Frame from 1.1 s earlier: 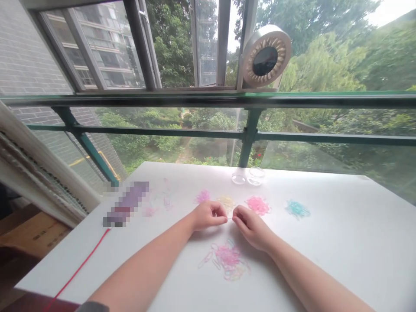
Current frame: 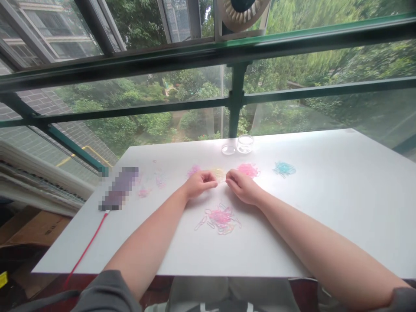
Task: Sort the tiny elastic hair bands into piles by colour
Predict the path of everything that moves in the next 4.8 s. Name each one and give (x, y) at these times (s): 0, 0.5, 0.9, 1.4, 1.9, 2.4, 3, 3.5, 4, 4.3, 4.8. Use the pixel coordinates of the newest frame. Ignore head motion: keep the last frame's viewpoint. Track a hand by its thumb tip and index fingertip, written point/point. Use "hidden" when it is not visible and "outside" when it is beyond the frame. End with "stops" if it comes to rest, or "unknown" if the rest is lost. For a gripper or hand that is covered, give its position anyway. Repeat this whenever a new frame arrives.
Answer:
yellow elastic hair band: hidden hidden hidden (222, 187) (222, 185) (221, 185) (218, 178) hidden hidden hidden hidden
left hand: (219, 187)/(214, 187) (219, 188)/(214, 188) (220, 187)/(215, 188) (220, 188)/(217, 189) (221, 188)/(218, 189) (219, 186)/(215, 188) (212, 177)/(211, 179) (211, 182)/(213, 183) (224, 206)/(227, 205) (223, 206)/(225, 208) (224, 198)/(223, 200)
right hand: (228, 182)/(229, 185) (229, 182)/(230, 185) (230, 184)/(230, 186) (227, 188)/(225, 189) (227, 189)/(225, 188) (229, 187)/(228, 189) (225, 179)/(224, 181) (231, 178)/(226, 178) (231, 195)/(233, 197) stops

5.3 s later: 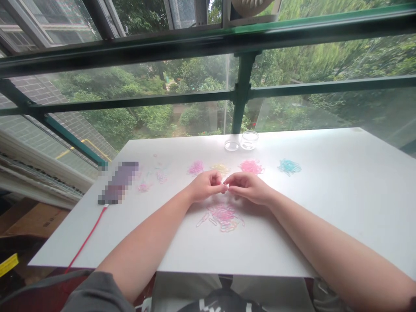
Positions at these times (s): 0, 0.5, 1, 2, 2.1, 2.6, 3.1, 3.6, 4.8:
left hand: (227, 189)/(218, 186) (228, 193)/(217, 188) (225, 191)/(224, 190) (224, 191)/(220, 191) (224, 188)/(220, 189) (227, 185)/(225, 185) (225, 185)/(225, 185) (224, 180)/(224, 177) (225, 181)/(223, 179)
right hand: (228, 190)/(225, 188) (228, 191)/(229, 193) (229, 189)/(230, 191) (235, 191)/(236, 190) (236, 189)/(236, 188) (231, 187)/(231, 187) (233, 183)/(232, 184) (234, 182)/(234, 183) (230, 181)/(232, 181)

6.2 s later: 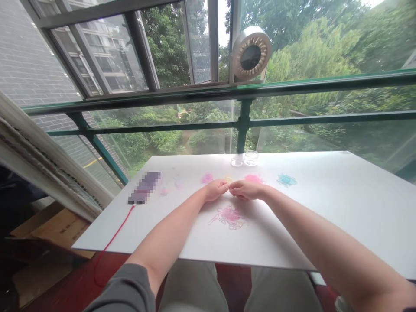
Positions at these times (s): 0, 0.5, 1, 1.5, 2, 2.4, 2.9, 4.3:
small translucent elastic hair band: hidden (232, 194) (232, 193) (232, 193) (231, 194) (233, 192) (234, 193) (245, 181)
left hand: (231, 187)/(227, 194) (231, 194)/(228, 198) stops
right hand: (232, 194)/(236, 196) (234, 194)/(235, 198) (234, 194)/(237, 196) (236, 194)/(237, 195) (233, 197)/(234, 196) (235, 191)/(238, 195) (235, 192)/(237, 195) (249, 182)/(247, 184)

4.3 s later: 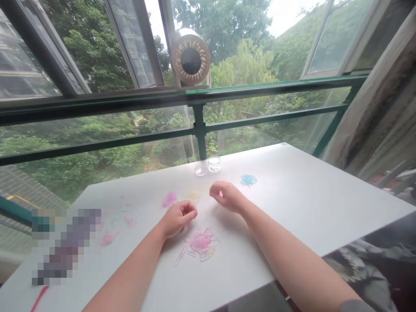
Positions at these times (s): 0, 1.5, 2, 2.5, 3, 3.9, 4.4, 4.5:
small translucent elastic hair band: (211, 193) (252, 174) hidden hidden hidden hidden hidden hidden
left hand: (198, 214)/(194, 216) (196, 213)/(193, 216) (199, 214)/(196, 215) (201, 215)/(199, 215) (202, 216)/(200, 217) (203, 224)/(204, 225) (205, 234)/(205, 229) (206, 235)/(207, 228)
right hand: (215, 194)/(214, 197) (258, 173)/(253, 171) (242, 179)/(240, 179) (218, 232)/(213, 231) (215, 224)/(215, 227) (207, 221)/(212, 222) (210, 211)/(216, 214) (210, 210)/(216, 213)

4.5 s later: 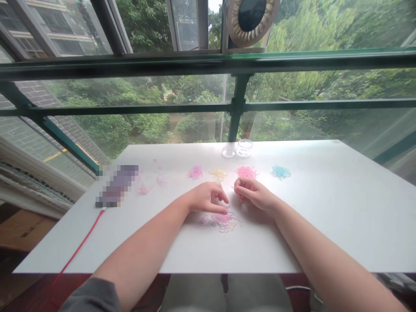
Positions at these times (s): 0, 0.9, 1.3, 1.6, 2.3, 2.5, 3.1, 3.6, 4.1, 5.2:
left hand: (226, 210)/(227, 205) (225, 195)/(225, 190) (225, 190)/(224, 189) (223, 188)/(221, 189) (225, 190)/(223, 187) (225, 190)/(223, 191) (224, 193)/(224, 193) (224, 192)/(224, 192) stops
right hand: (235, 189)/(240, 194) (227, 192)/(230, 194) (226, 190)/(229, 191) (227, 194)/(228, 191) (227, 192)/(230, 193) (228, 191)/(230, 193) (231, 190)/(232, 190) (228, 190)/(229, 194) stops

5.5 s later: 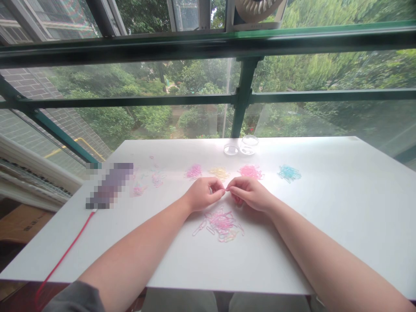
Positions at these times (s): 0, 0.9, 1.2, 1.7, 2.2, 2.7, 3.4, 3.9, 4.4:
pink elastic hair band: (226, 191) (229, 189) (232, 184) (227, 191) (234, 186) (231, 188) (236, 182) (229, 188) (232, 185)
right hand: (229, 190)/(229, 195) (230, 190)/(233, 193) (232, 185)/(236, 188) (228, 190)/(230, 192) (232, 188)/(236, 190) (230, 190)/(234, 193) (233, 182)/(239, 186) (230, 190)/(232, 190) (232, 186)/(235, 189)

